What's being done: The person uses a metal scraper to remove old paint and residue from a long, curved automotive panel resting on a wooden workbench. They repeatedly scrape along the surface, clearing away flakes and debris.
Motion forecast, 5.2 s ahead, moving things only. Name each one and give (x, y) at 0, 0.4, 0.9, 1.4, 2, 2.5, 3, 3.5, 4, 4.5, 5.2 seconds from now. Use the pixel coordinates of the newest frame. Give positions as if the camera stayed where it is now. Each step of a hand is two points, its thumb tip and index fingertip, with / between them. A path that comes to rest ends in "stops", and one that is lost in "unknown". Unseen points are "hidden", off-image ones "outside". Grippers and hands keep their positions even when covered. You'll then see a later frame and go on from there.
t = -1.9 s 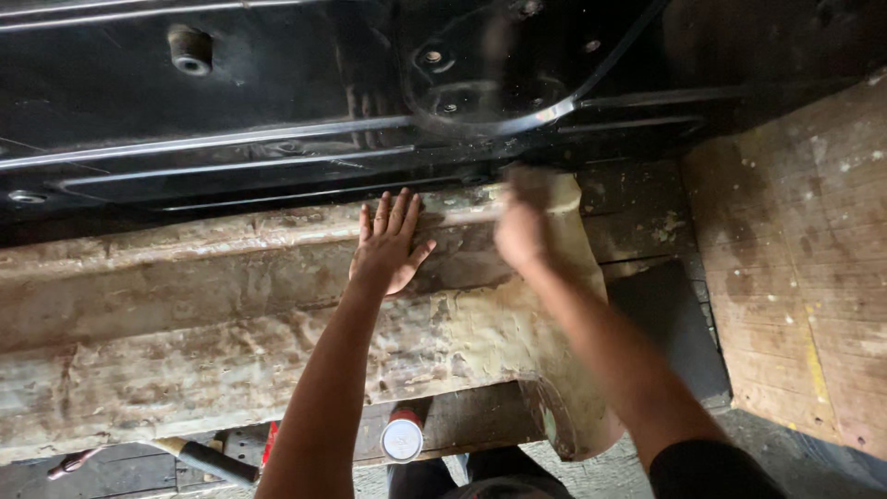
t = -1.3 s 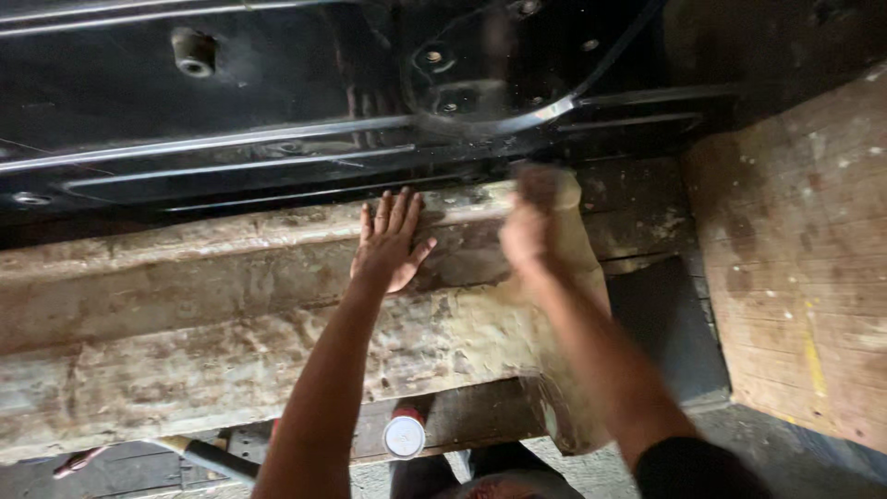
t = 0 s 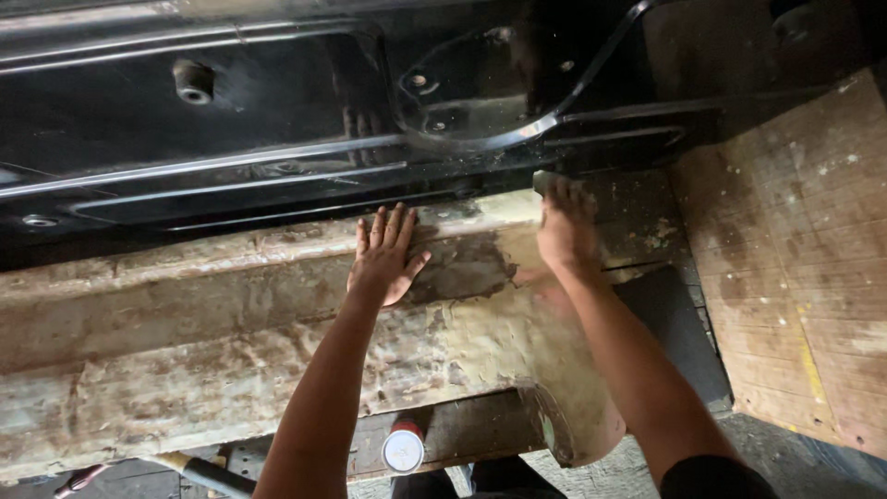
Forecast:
small grey-green sandpaper sheet: (554, 187) (493, 202) (563, 189) (546, 187) (495, 203) (500, 214) (485, 204) (507, 202) (497, 215) (481, 203) (482, 213)
left hand: (429, 253)/(410, 208) (430, 252)/(411, 208) (427, 253)/(409, 209) (426, 253)/(410, 210) (425, 252)/(409, 210) (455, 265)/(473, 217) (476, 219)/(488, 182) (493, 225)/(504, 190) (494, 225)/(497, 192) (472, 222)/(474, 188) (479, 228)/(481, 191)
right hand: (545, 205)/(547, 180) (467, 226)/(484, 201) (548, 197)/(541, 171) (536, 200)/(540, 175) (491, 228)/(492, 214) (527, 264)/(541, 233) stops

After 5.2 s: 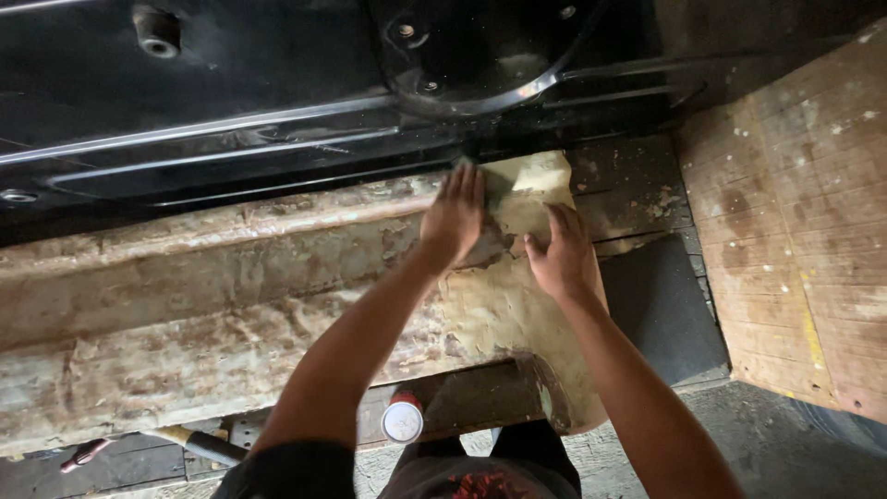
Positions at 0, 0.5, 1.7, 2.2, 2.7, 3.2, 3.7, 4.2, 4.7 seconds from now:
small grey-green sandpaper sheet: (481, 182) (474, 171) (535, 172) (543, 196) (536, 184) (483, 195) (440, 179) (415, 186) (405, 221)
left hand: (477, 197)/(479, 159) (470, 187)/(469, 149) (528, 188)/(536, 145) (527, 205)/(545, 172) (527, 198)/(549, 166) (475, 201)/(495, 173) (442, 206)/(450, 157) (404, 213)/(424, 169) (418, 256)/(426, 205)
right hand: (527, 236)/(548, 203) (527, 234)/(547, 201) (535, 239)/(572, 192) (548, 229)/(576, 195) (543, 232)/(582, 193) (535, 232)/(571, 190) (536, 230)/(566, 188) (536, 228)/(567, 187) (535, 225)/(565, 181)

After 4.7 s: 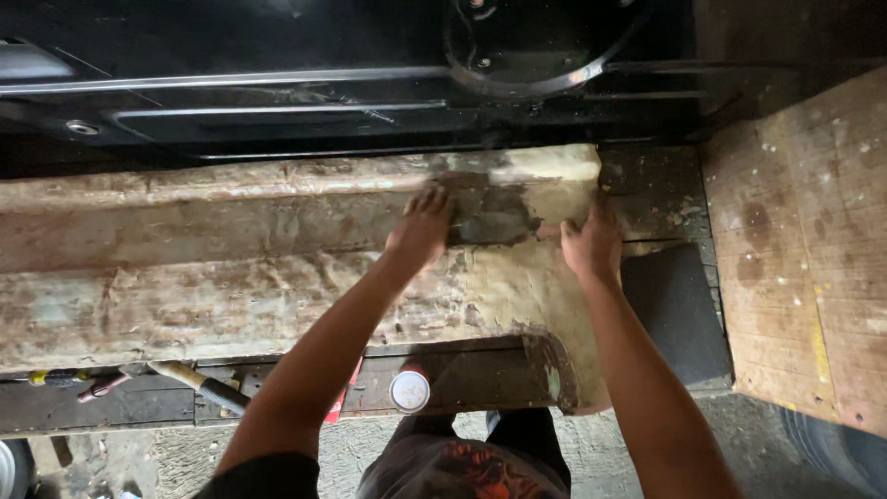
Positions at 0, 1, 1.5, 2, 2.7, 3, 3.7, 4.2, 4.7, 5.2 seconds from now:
small grey-green sandpaper sheet: (438, 198) (484, 209) (515, 214) (510, 200) (508, 220) (464, 253) (436, 352) (362, 353) (306, 285) (348, 228)
left hand: (445, 234)/(460, 185) (490, 237)/(497, 198) (525, 236)/(523, 202) (522, 222)/(518, 188) (516, 239)/(520, 207) (449, 284)/(484, 246) (427, 366)/(436, 345) (326, 362)/(330, 350) (178, 285)/(164, 251) (172, 243)/(161, 211)
right hand: (564, 215)/(597, 176) (562, 213)/(602, 172) (561, 217)/(598, 175) (563, 219)/(598, 182) (558, 219)/(574, 182) (528, 277)/(531, 233) (459, 358)/(460, 343) (368, 363)/(364, 334) (316, 297)/(294, 258) (337, 234)/(344, 209)

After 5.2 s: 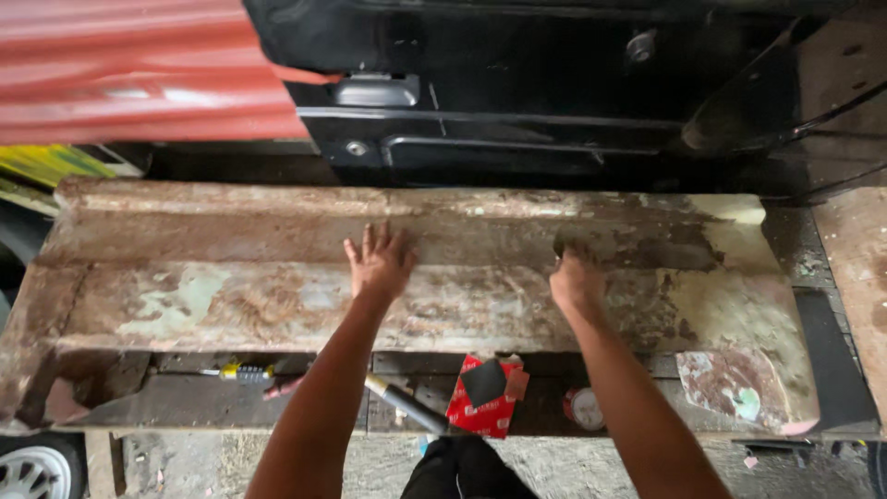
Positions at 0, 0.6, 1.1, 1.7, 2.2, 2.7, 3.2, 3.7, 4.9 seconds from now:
small grey-green sandpaper sheet: (570, 251) (549, 229) (503, 238) (582, 187) (574, 199) (577, 197) (548, 198) (492, 207) (530, 195)
right hand: (560, 255)/(565, 234) (534, 249)/(528, 241) (502, 254)/(499, 241) (576, 206)/(575, 179) (560, 214)/(565, 183) (558, 222)/(557, 199) (534, 229)/(539, 203) (500, 227)/(495, 214) (524, 200)/(521, 178)

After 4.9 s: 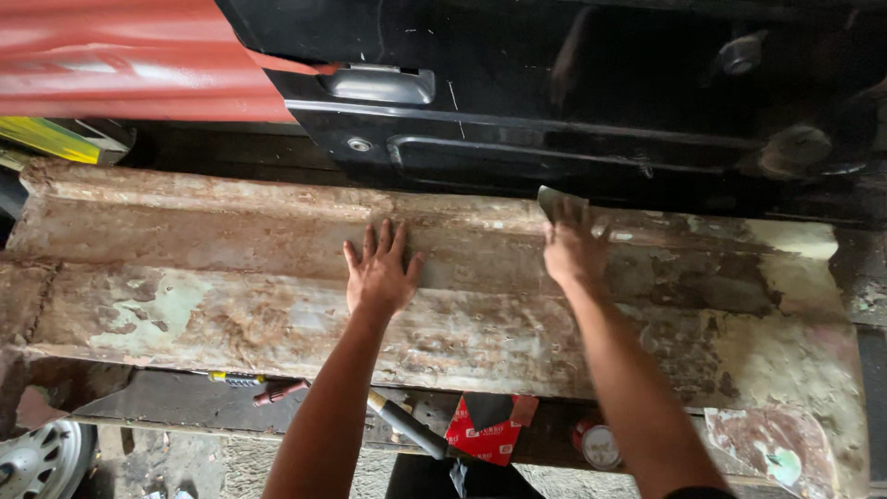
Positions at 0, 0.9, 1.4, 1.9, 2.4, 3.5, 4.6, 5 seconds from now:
small grey-green sandpaper sheet: (559, 207) (577, 260) (592, 266) (589, 275) (589, 289) (520, 272) (387, 299) (372, 326)
left hand: (420, 255)/(400, 219) (420, 252)/(398, 218) (420, 248)/(397, 214) (410, 280)/(400, 241) (411, 277)/(400, 240) (412, 277)/(404, 245) (303, 331)/(296, 285) (303, 330)/(296, 287)
right hand: (551, 212)/(550, 185) (573, 263)/(580, 252) (587, 275)/(581, 279) (581, 278)/(579, 274) (576, 290)/(575, 275) (525, 304)/(514, 280) (374, 324)/(397, 291) (359, 358)/(371, 320)

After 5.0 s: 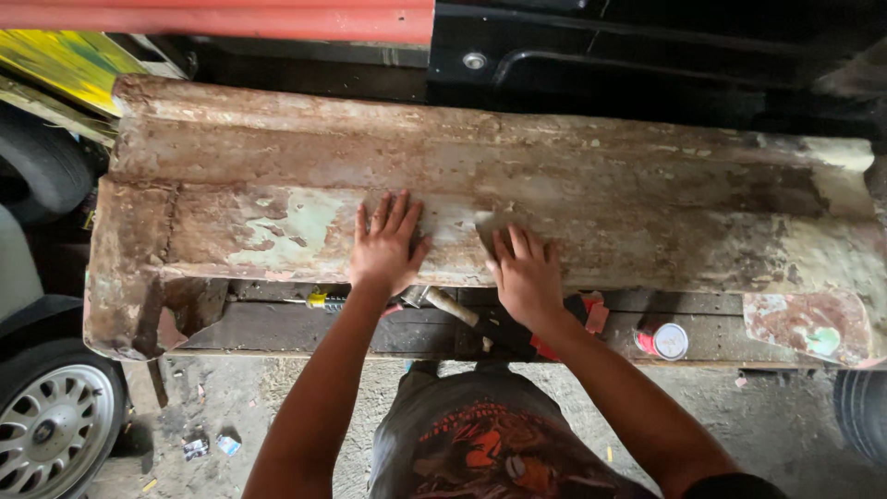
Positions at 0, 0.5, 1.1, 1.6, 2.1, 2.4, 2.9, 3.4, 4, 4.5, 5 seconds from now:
small grey-green sandpaper sheet: (498, 231) (492, 221) (495, 209) (506, 212) (500, 215) (497, 249) (509, 245) (523, 231) (521, 223) (504, 222) (525, 239)
left hand: (427, 241)/(415, 201) (427, 239)/(415, 199) (427, 240)/(415, 199) (426, 239)/(416, 199) (428, 237)/(416, 198) (429, 237)/(417, 198) (428, 237)/(417, 198) (428, 237)/(417, 198) (426, 237)/(415, 198) (425, 236)/(416, 198) (489, 262)/(507, 227)
right hand: (487, 261)/(495, 226) (470, 257)/(492, 223) (462, 226)/(496, 192) (477, 228)/(499, 194) (473, 229)/(489, 197) (473, 267)/(482, 238) (490, 250)/(500, 240) (531, 212)/(539, 185) (505, 223)/(531, 199) (473, 253)/(485, 215) (568, 233)/(573, 213)

